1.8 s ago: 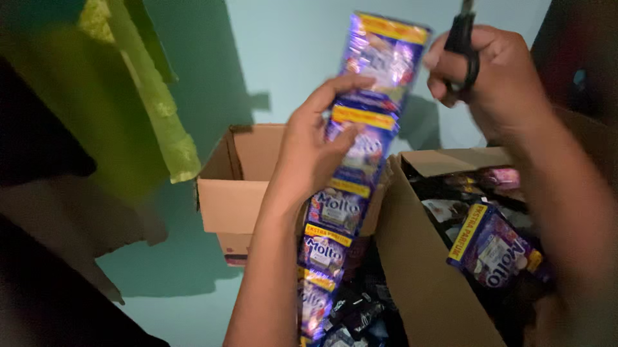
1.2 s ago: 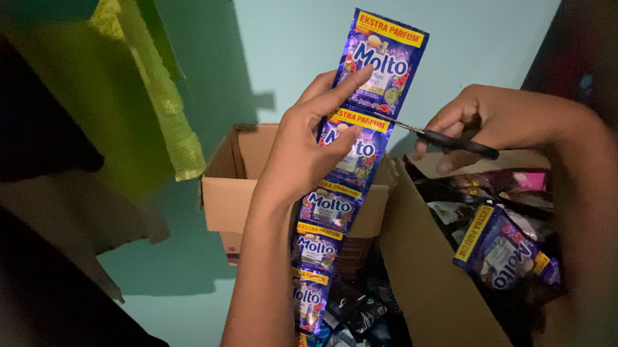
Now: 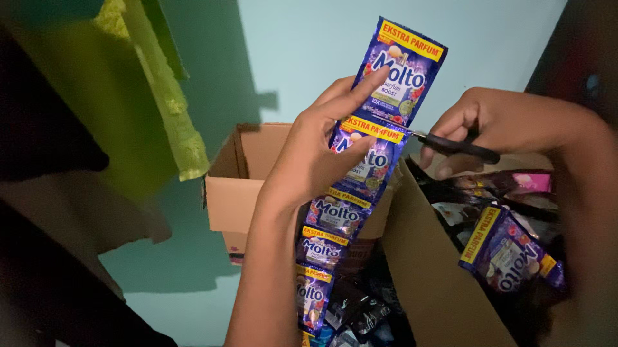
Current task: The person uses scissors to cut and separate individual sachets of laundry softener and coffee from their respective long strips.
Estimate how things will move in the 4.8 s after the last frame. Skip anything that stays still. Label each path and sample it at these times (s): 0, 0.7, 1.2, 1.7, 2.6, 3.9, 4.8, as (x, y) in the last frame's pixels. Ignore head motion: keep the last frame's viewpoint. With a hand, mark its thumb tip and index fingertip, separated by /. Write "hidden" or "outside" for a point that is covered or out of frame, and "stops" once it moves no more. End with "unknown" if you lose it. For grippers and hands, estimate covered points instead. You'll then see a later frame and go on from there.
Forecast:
black-handled scissors: (433, 141) (431, 140) (431, 147) (432, 147) (430, 147) (476, 34) (439, 138)
purple Molto sachet strip: (355, 178) (360, 183) (361, 187) (361, 191) (350, 221) (378, 151) (366, 148)
single purple Molto sachet: hidden hidden hidden hidden (403, 85) (337, 298) (337, 298)
left hand: (372, 147)/(388, 69) (375, 158)/(395, 72) (382, 168)/(397, 74) (382, 168)/(396, 81) (384, 186)/(398, 75) (399, 135)/(369, 40) (376, 135)/(384, 56)
right hand: (443, 175)/(439, 163) (428, 178)/(426, 167) (433, 180)/(418, 167) (424, 184)/(427, 179) (443, 178)/(437, 172) (428, 69)/(429, 63) (444, 176)/(440, 166)

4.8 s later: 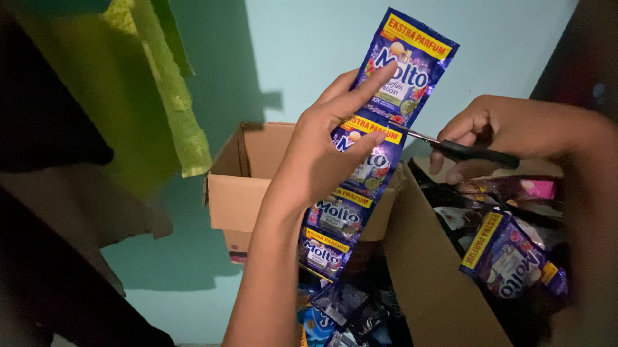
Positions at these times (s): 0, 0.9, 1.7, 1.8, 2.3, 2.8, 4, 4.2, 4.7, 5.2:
black-handled scissors: (444, 146) (436, 145) (431, 144) (430, 144) (442, 146) (467, 94) (454, 133) (449, 136) (443, 138) (441, 134)
purple Molto sachet strip: (372, 154) (369, 162) (371, 178) (360, 202) (354, 214) (314, 217) (362, 132) (367, 136) (364, 137) (366, 141)
single purple Molto sachet: hidden hidden hidden (419, 83) (411, 80) (336, 283) stops
left hand: (383, 141)/(393, 64) (387, 149)/(394, 72) (394, 171)/(400, 78) (392, 175)/(402, 80) (396, 189)/(400, 70) (352, 187)/(383, 120) (382, 125)/(374, 56) (393, 131)/(390, 60) (388, 139)/(389, 55) (396, 144)/(395, 60)
right hand: (449, 184)/(445, 174) (445, 184)/(437, 171) (429, 179)/(435, 172) (427, 183)/(438, 176) (442, 179)/(449, 173) (458, 139)/(453, 130) (453, 177)/(446, 155) (449, 173)/(441, 157) (446, 174)/(436, 157) (439, 169)/(438, 157)

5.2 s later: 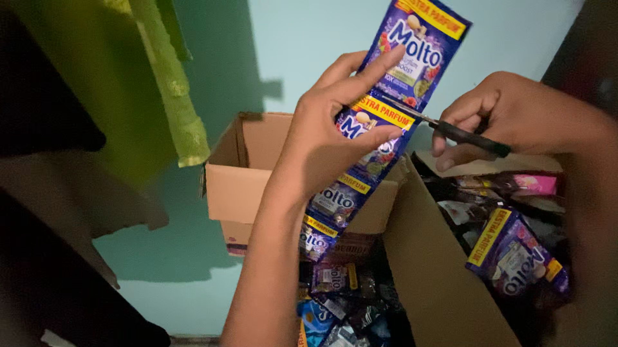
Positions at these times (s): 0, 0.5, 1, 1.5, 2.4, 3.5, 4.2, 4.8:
black-handled scissors: (443, 126) (434, 131) (435, 136) (548, 70) (487, 66) (447, 132) (432, 131) (425, 137)
purple Molto sachet strip: (369, 132) (377, 141) (363, 194) (339, 193) (372, 97) (376, 106) (380, 112) (375, 125)
single purple Molto sachet: hidden hidden (425, 66) (393, 199) (356, 285) stops
left hand: (400, 135)/(402, 45) (402, 154)/(408, 54) (407, 177)/(423, 55) (366, 186)/(392, 89) (370, 117)/(380, 51) (377, 127)/(391, 50) (383, 139)/(396, 48) (382, 155)/(394, 40)
right hand: (441, 162)/(440, 150) (436, 166)/(428, 150) (432, 175)/(427, 159) (556, 146)/(523, 152) (473, 93)/(467, 88) (447, 174)/(443, 160) (429, 170)/(430, 161) (422, 175)/(426, 166)

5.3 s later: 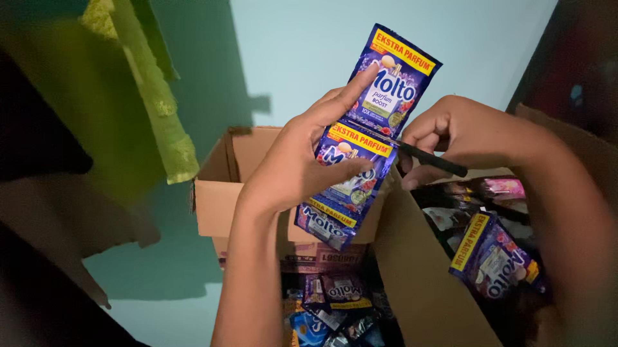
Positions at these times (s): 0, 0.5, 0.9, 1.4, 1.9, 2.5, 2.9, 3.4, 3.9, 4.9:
black-handled scissors: (409, 149) (416, 150) (425, 166) (415, 164) (501, 123) (468, 62) (447, 94) (423, 160) (418, 161) (417, 153)
purple Molto sachet strip: (362, 141) (365, 145) (378, 164) (350, 214) (314, 218) (401, 123) (369, 116) (366, 119) (364, 117) (362, 115)
single purple Molto sachet: hidden hidden hidden (394, 98) (368, 134) (328, 310) stops
left hand: (372, 171)/(381, 69) (363, 159)/(374, 86) (368, 180)/(398, 110) (362, 191)/(391, 102) (323, 199)/(355, 122) (396, 136)/(367, 63) (347, 136)/(369, 80) (356, 146)/(367, 79) (356, 147)/(361, 81) (357, 144)/(363, 74)
right hand: (405, 187)/(404, 172) (415, 188)/(401, 176) (416, 196)/(420, 188) (414, 198)/(425, 182) (470, 143)/(468, 152) (432, 90)/(434, 93) (434, 135)/(433, 129) (422, 206)/(422, 196) (420, 201)/(431, 191) (421, 192)/(427, 186)

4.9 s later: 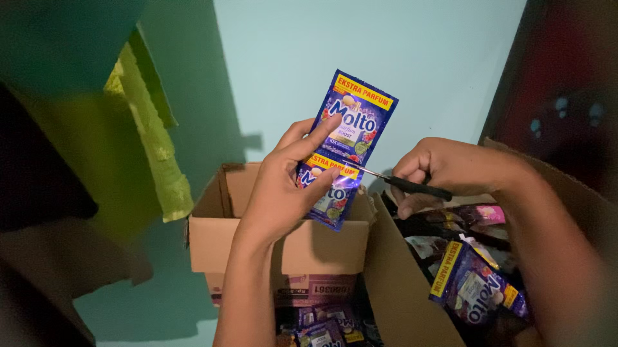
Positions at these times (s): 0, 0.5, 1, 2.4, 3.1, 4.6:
black-handled scissors: (397, 181) (398, 183) (394, 182) (401, 184) (401, 183) (404, 157)
purple Molto sachet strip: (343, 151) (351, 155) (358, 156) (368, 167) (363, 175) (306, 284)
single purple Molto sachet: hidden hidden hidden hidden (377, 126) (356, 272)
left hand: (340, 177)/(341, 116) (350, 181)/(353, 119) (355, 184)/(356, 123) (367, 190)/(370, 124) (357, 191)/(369, 133) (328, 272)/(342, 255)
right hand: (403, 217)/(408, 211) (404, 223)/(415, 213) (393, 218)/(407, 209) (398, 216)/(417, 207) (404, 211)/(394, 205) (412, 202)/(397, 153)

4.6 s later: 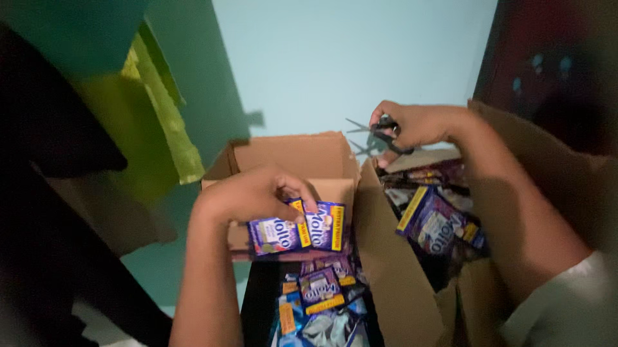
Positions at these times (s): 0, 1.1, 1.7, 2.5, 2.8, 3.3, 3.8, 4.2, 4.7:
black-handled scissors: (380, 130) (391, 96) (337, 38) (343, 99) (349, 55) (335, 87) (350, 59) (331, 87) (309, 107)
long purple Molto sachet strip: (436, 224) (391, 177) (314, 176) (341, 192) (321, 180) (326, 176) (312, 172) (312, 202) (312, 196)
left hand: (298, 224)/(313, 212) (330, 123)/(329, 104) (245, 108)/(255, 125) (338, 171)/(351, 157) (269, 104)/(319, 129) (327, 152)/(333, 117) (297, 123)/(281, 96) (305, 113)/(318, 143) (306, 119)/(316, 122)
right hand: (384, 170)/(377, 128) (382, 120)/(382, 106) (318, 67)/(322, 52) (331, 108)/(331, 108) (330, 95)/(334, 74) (336, 86)/(331, 108) (325, 97)/(334, 71) (325, 119)/(334, 78) (322, 147)/(313, 99)

